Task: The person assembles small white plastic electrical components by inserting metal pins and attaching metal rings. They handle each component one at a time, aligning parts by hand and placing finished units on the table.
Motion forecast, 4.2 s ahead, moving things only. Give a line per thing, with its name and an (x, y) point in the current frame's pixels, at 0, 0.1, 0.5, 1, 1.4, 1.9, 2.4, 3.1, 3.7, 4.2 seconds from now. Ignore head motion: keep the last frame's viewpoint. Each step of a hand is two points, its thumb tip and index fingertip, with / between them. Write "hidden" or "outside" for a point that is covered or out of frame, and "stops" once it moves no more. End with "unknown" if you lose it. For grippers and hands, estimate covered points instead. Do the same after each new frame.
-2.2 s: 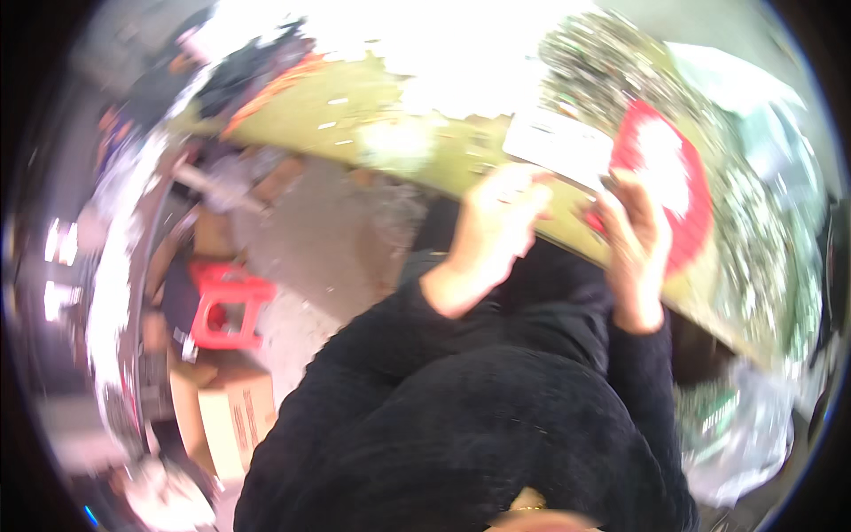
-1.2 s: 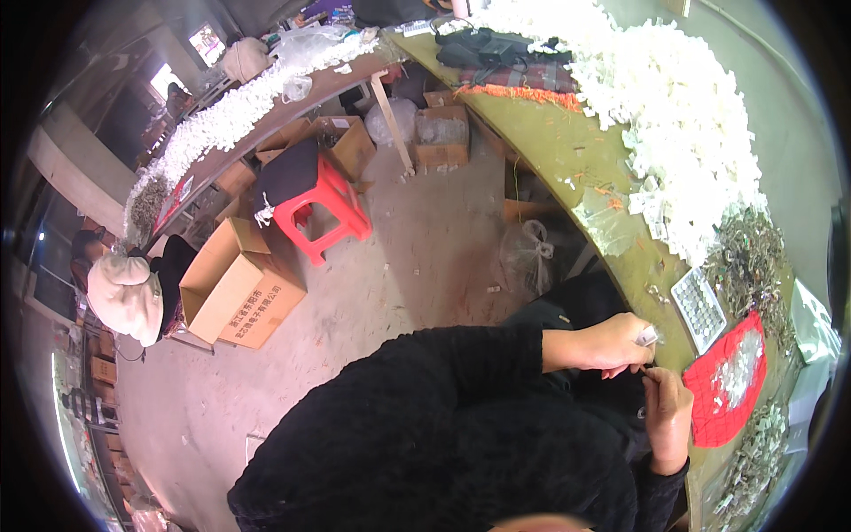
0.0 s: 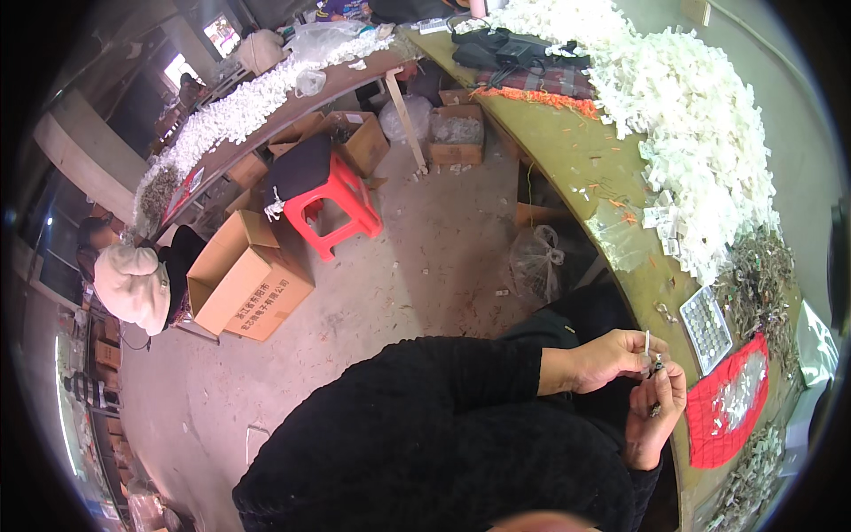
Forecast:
white plastic battery case: (648, 351) (649, 352) (662, 364) (659, 357) (658, 341) (643, 323) (647, 325) (637, 332) (644, 311) (656, 331)
coiled LED wire bundle: (654, 406) (655, 407) (651, 422) (653, 418) (654, 402) (651, 389) (632, 396) (651, 383) (644, 358) (658, 374)
left hand: (649, 364)/(667, 348) (651, 364)/(669, 344) (656, 383)/(667, 373) (653, 375)/(653, 374) (653, 359)/(656, 353) (640, 339)/(653, 327) (642, 345)/(649, 333) (638, 340)/(648, 330) (641, 313)/(653, 317) (655, 332)/(665, 335)
right hand: (665, 369)/(660, 372) (665, 371)/(661, 373) (665, 386)/(662, 386) (664, 381)/(660, 381) (663, 360)/(659, 362) (655, 345)/(648, 342) (644, 360)/(645, 343) (642, 358)/(648, 357) (695, 357)/(699, 350) (701, 356)/(706, 352)

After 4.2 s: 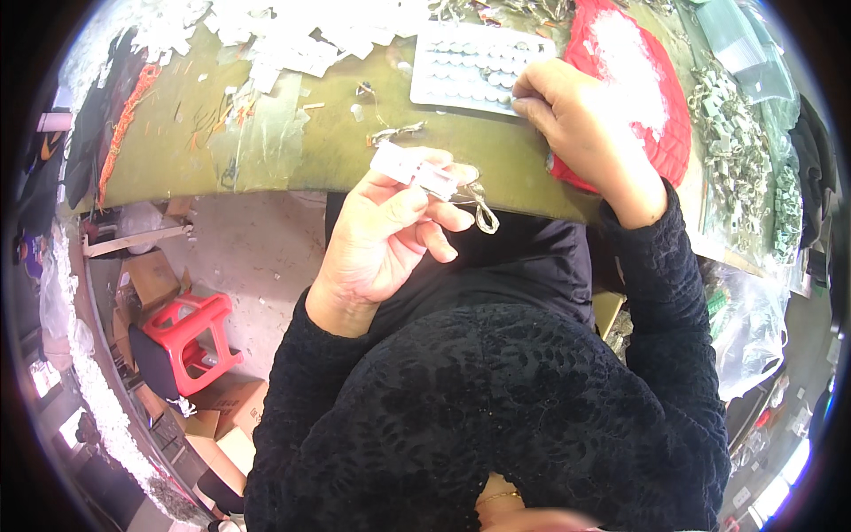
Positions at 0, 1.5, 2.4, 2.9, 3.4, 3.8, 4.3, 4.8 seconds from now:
white plastic battery case: (414, 170) (432, 152) (460, 191) (442, 180) (438, 176) (459, 198) (495, 247) (481, 241)
coiled LED wire bundle: (481, 210) (469, 230) (477, 259) (462, 253) (459, 239) (474, 248) (481, 268) (488, 287)
silver button batteries: hidden hidden (463, 214) (445, 197) (444, 191) hidden hidden hidden
silver button battery: hidden hidden hidden hidden (475, 135) (462, 225) hidden hidden
left hand: (409, 181)/(436, 151) (415, 171)/(446, 151) (444, 209)/(468, 199) (424, 198)/(447, 183) (419, 186)/(447, 178) (443, 215)/(469, 202) (476, 260)/(492, 247) (452, 210)/(474, 216)
right hand: (524, 102)/(524, 89) (525, 102)/(523, 91) (479, 221)/(475, 200) (491, 119)/(492, 109) (491, 135)/(489, 127) (479, 227)/(476, 213) (499, 271)/(484, 236) (499, 266)/(485, 237)

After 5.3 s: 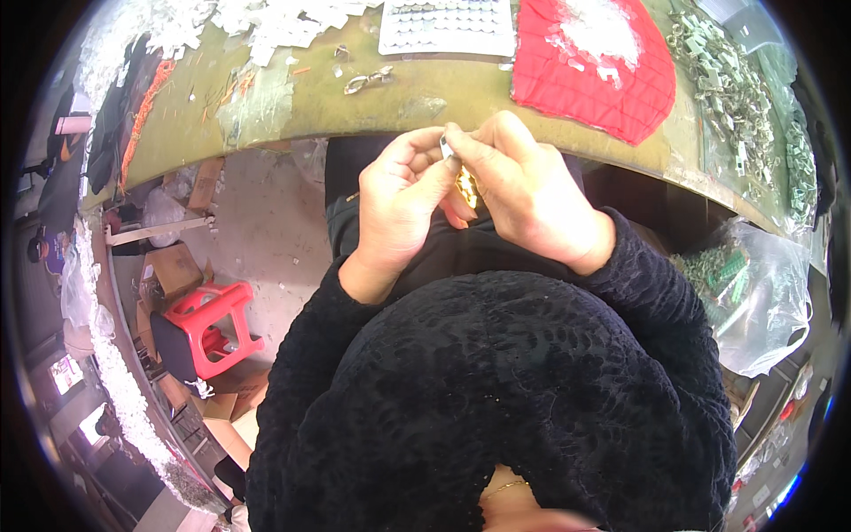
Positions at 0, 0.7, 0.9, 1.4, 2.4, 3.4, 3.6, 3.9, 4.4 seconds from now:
white plastic battery case: (447, 148) (452, 150) (459, 151) (463, 153) (475, 166) (499, 151) (742, 59) hidden hidden
coiled LED wire bundle: (467, 188) (471, 188) (474, 187) (475, 201) (477, 213) hidden hidden hidden hidden
coiled LED wire bundle: (368, 81) (368, 81) (368, 81) (368, 81) (368, 81) (368, 81) (368, 81) (368, 81) (383, 56)
left hand: (449, 156)/(454, 135) (427, 137)/(459, 127) (437, 140)/(469, 132) (442, 142)/(470, 141) (456, 153)/(483, 160) (480, 146)/(489, 139) (386, 100)/(377, 76) (364, 86)/(356, 82) (366, 52)/(357, 39)
right hand: (472, 178)/(451, 134) (569, 63)/(576, 57) (575, 65)/(581, 57) (477, 138)/(475, 134) (503, 169)/(505, 161) (520, 165)/(511, 134) (717, 69)/(727, 40) (623, 58)/(624, 23) (381, 31)/(375, 9)

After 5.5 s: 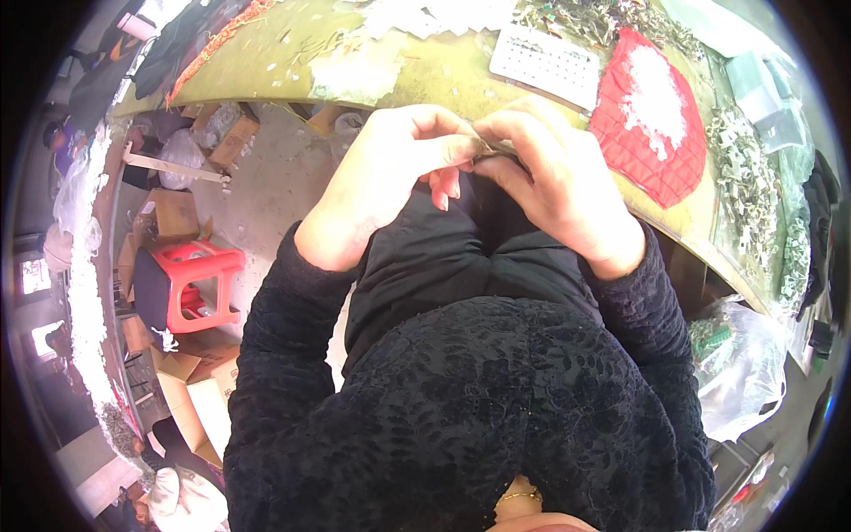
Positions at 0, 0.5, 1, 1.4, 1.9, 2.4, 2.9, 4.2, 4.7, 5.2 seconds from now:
coiled LED wire bundle: (489, 149) (466, 191) (475, 178) (471, 127) (476, 87) (475, 67) (499, 79) (519, 85) (462, 104) (454, 99)
white plastic battery case: hidden hidden hidden hidden (384, 31) (449, 65) (464, 80) (457, 109) (436, 100) (420, 86)
left hand: (469, 136)/(474, 144) (454, 170)/(462, 181) (453, 159)/(461, 170) (452, 107)/(457, 119) (384, 46)/(372, 42) (457, 80)/(458, 69) (477, 106)/(470, 86) (470, 125)/(468, 117) (461, 130)/(451, 99) (434, 93)/(435, 81)
right hand: (485, 164)/(488, 137) (473, 201)/(478, 179) (474, 197)/(479, 172) (488, 146)/(490, 136) (484, 98)/(482, 93) (488, 76)/(477, 81) (515, 90)/(509, 95) (540, 92)/(537, 111) (481, 110)/(473, 117) (465, 114)/(472, 90)

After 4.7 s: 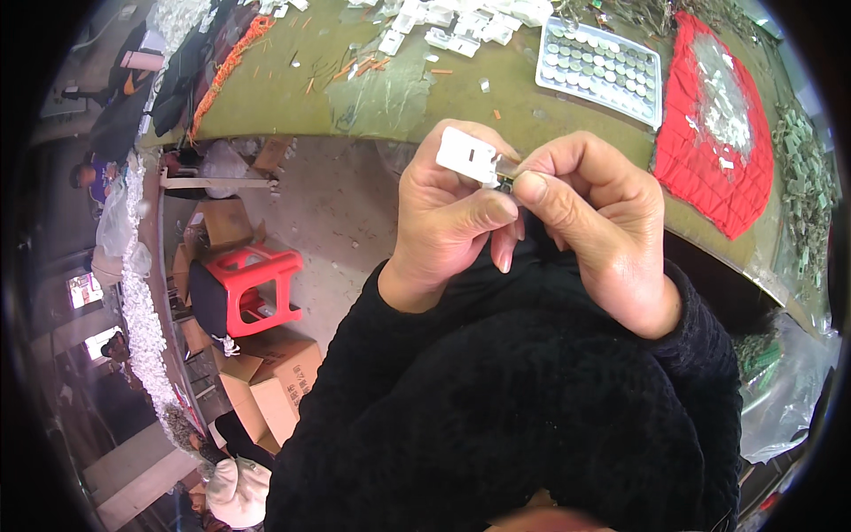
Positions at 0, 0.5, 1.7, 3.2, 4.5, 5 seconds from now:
coiled LED wire bundle: (505, 182) (500, 153) (512, 145) (550, 196) (573, 196) (569, 195)
white plastic battery case: (473, 160) (453, 131) (463, 131) (486, 125) (542, 114) (551, 112)
left hand: (507, 206)/(493, 151) (471, 142)/(471, 121) (483, 136)/(478, 119) (483, 133)/(510, 113) (530, 123)/(559, 109) (543, 120)/(564, 108)
right hand: (531, 183)/(522, 186) (512, 162)/(518, 127) (523, 154)/(527, 144) (536, 166)/(538, 146) (633, 89)/(631, 76) (624, 102)/(629, 87)

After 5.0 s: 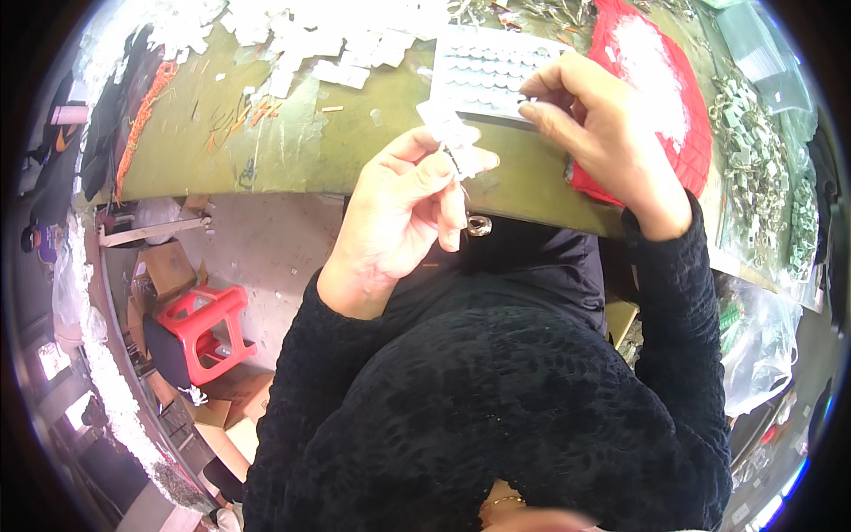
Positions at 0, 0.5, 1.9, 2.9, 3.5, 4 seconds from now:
coiled LED wire bundle: (477, 225) (485, 231) (470, 231) hidden (517, 260) (510, 263)
white plastic battery case: (449, 138) (462, 151) (443, 161) (477, 228) (495, 208) (491, 218)
silver button batteries: (528, 101) (483, 150) (449, 176) (472, 247) hidden hidden
left hand: (439, 152)/(464, 129) (445, 166)/(467, 149) (427, 173)/(451, 155) (459, 238)/(480, 219) (482, 205)/(500, 189) (493, 231)/(500, 193)
right hand: (533, 111)/(538, 93) (496, 165)/(493, 146) (502, 107)/(505, 97) (482, 227)/(467, 188) (523, 239)/(515, 212) (516, 260)/(515, 225)

